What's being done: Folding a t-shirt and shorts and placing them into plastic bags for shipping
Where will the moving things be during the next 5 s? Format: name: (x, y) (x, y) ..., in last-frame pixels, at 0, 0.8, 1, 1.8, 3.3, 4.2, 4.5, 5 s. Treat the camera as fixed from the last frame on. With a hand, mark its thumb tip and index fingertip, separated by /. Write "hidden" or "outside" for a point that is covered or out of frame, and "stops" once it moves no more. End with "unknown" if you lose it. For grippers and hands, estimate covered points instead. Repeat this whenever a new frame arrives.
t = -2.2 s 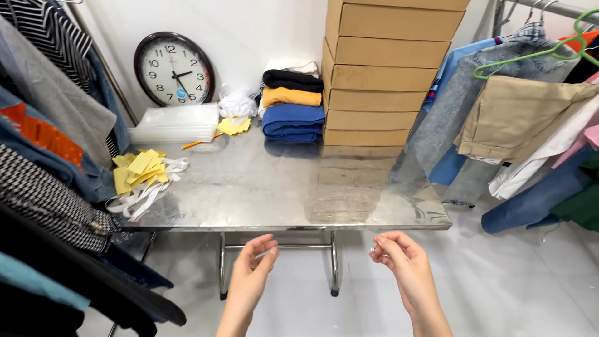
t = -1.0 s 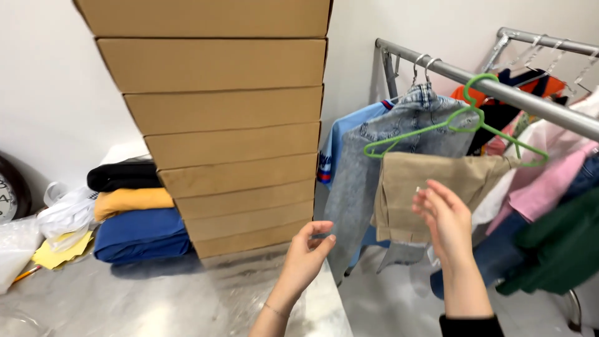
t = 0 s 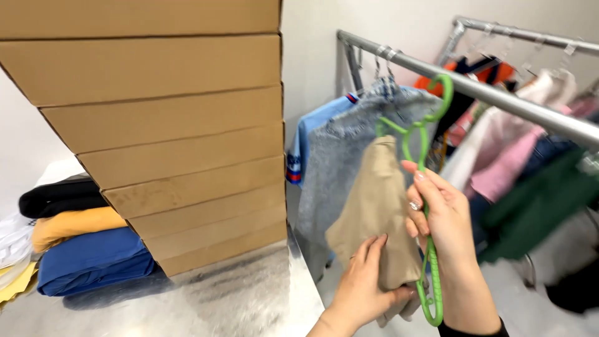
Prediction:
khaki shorts: (374, 215) outside outside outside outside outside outside outside
green plastic hanger: (424, 197) outside outside hidden hidden hidden hidden hidden
left hand: (412, 292)/(383, 235) outside outside outside outside outside outside outside
right hand: (416, 173)/(402, 162) outside outside unknown

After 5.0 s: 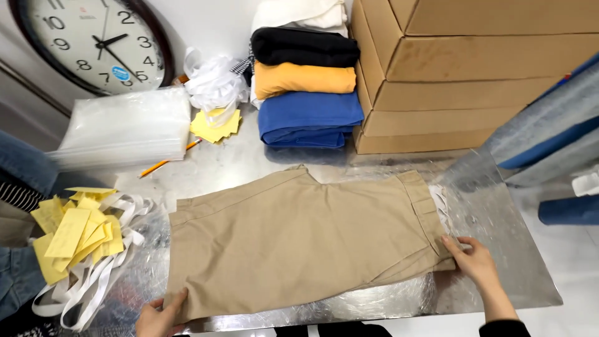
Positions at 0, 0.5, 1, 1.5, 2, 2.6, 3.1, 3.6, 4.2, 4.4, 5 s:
khaki shorts: (309, 239) (301, 236) (309, 237) (310, 237) (322, 237) (309, 232) (309, 237) (306, 245) (302, 240) (305, 237) (312, 239)
left hand: (186, 291)/(161, 305) (145, 258)/(147, 251) (186, 267)/(181, 273) (185, 232)/(170, 238) (193, 273)/(183, 276) (187, 251)/(201, 239) (216, 223)/(232, 221) (218, 215)/(226, 215) (210, 227)/(227, 223) (218, 224)/(231, 221) (230, 221)/(248, 218)
right hand: (444, 238)/(457, 241) (477, 218)/(476, 210) (450, 245)/(457, 246) (434, 214)/(454, 214) (287, 261)/(284, 243) (222, 238)/(222, 246) (189, 282)/(214, 250) (228, 286)/(244, 273) (214, 301)/(227, 295) (226, 298)/(234, 282) (233, 290)/(258, 273)

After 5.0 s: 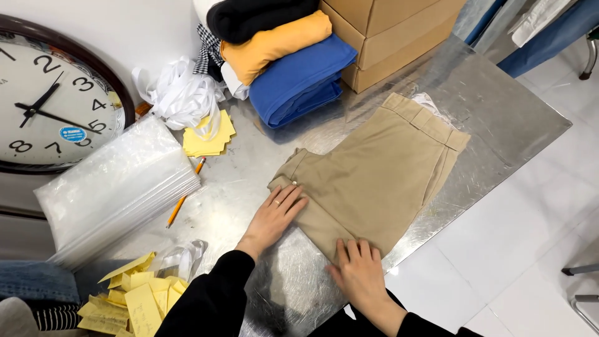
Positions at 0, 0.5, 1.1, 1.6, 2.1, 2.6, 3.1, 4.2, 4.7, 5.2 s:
khaki shorts: (373, 183) (390, 168) (396, 155) (404, 146) (412, 145) (415, 151) (418, 144) (396, 174) (393, 167) (403, 121)
left hand: (290, 211)/(306, 199) (315, 184)/(324, 175) (320, 176)/(330, 165) (341, 169)/(365, 144) (371, 178)/(387, 173) (374, 177)/(387, 175) (356, 186)/(382, 162) (348, 201)/(356, 180) (375, 219)/(373, 183) (382, 147)/(381, 130)
right hand: (327, 268)/(341, 241) (369, 231)/(369, 214) (369, 244)/(365, 214) (407, 200)/(404, 181) (381, 198)/(400, 176) (399, 192)/(405, 213) (418, 220)/(408, 192) (407, 194)/(428, 168) (399, 214)/(398, 182) (395, 141)/(401, 151)

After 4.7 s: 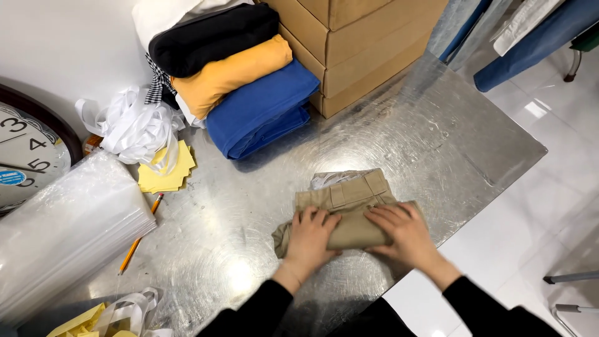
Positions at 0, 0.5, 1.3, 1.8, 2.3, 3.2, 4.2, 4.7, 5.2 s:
khaki shorts: (348, 217) (356, 178) (344, 160) (304, 220) (257, 157) (192, 10) outside stops
left hand: (340, 255)/(340, 216) (348, 179)/(346, 160) (325, 184)/(304, 162) (308, 232)/(309, 226) (258, 159)/(268, 150) outside/(214, 8) outside outside outside
right hand: (366, 251)/(364, 216) (360, 173)/(368, 182) (352, 164)/(362, 148) (302, 233)/(309, 216) (289, 158)/(284, 125) (272, 54)/(265, 33) (347, 265)/(332, 252) outside outside/(351, 331)

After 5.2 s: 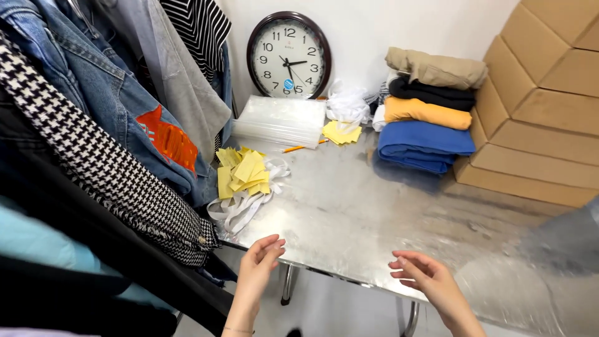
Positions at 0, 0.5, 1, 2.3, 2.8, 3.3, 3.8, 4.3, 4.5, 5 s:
clear plastic bag: hidden hidden (282, 129) (356, 211) (370, 196) (353, 203) (432, 238) (450, 262) (450, 249) (416, 239)
left hand: (279, 245)/(280, 237) (266, 167)/(265, 165) (267, 149)/(269, 149) (312, 184)/(310, 181) (346, 206)/(338, 197) (333, 201)/(327, 203) (328, 207)/(328, 208) (403, 257)/(421, 253) (382, 246)/(395, 235) (364, 260)/(373, 263)
right hand: (403, 259)/(392, 256) (342, 160)/(339, 163) (320, 133)/(326, 139) (406, 248)/(413, 247) (329, 185)/(345, 179) (352, 210)/(352, 205) (472, 269)/(471, 269) (475, 283)/(471, 285) (522, 296)/(523, 297) (492, 206)/(492, 203)

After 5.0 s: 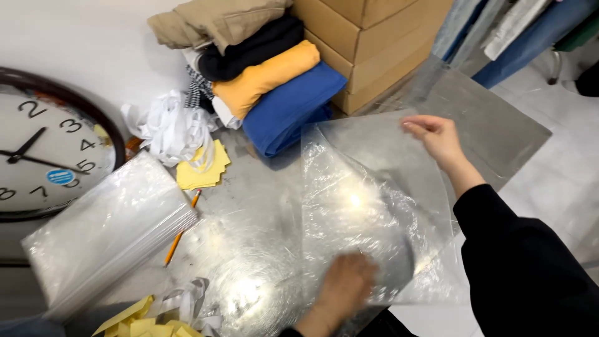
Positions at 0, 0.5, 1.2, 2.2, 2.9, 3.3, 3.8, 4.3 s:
khaki shorts: (220, 21) (220, 21) (220, 21) (220, 21) (220, 21) (220, 21) (236, 19) (236, 20)
clear plastic bag: (379, 211) (318, 247) (252, 234) (261, 229) (258, 229) (250, 232) stops
left hand: (365, 279)/(374, 273) (326, 299)/(290, 268) (262, 307)/(228, 282) (271, 335)/(273, 331) (268, 321)/(261, 304) (296, 198)/(285, 191) (274, 137)/(268, 133) (290, 146)/(274, 146)
right hand: (407, 125)/(403, 121) (313, 196)/(312, 206) (294, 207)/(287, 197) (284, 324)/(280, 321) (358, 238)/(348, 226) (318, 106)/(310, 109) (257, 38)/outside (263, 38)/outside

